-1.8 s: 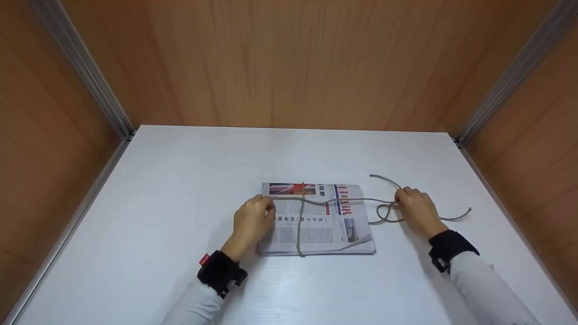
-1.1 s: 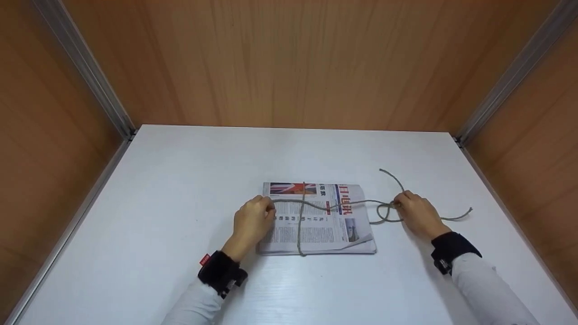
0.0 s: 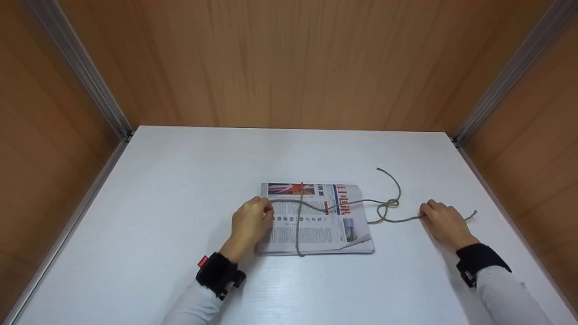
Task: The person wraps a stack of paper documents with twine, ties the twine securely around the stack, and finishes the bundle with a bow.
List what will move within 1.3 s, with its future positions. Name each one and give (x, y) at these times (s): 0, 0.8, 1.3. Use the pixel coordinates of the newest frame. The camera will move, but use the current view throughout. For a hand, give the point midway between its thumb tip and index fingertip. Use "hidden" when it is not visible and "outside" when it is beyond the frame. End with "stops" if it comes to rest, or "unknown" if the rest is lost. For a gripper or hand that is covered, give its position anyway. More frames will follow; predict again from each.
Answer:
right hand: (419, 215) (452, 186) (427, 166)

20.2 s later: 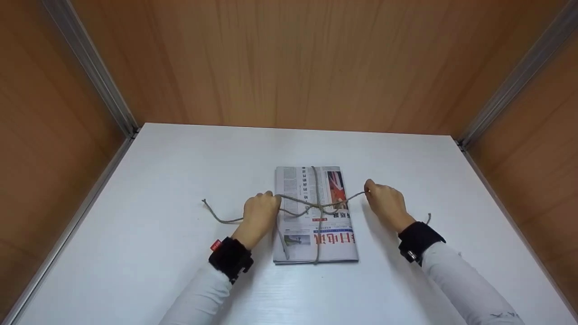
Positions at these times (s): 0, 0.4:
right hand: (363, 192) (353, 180)

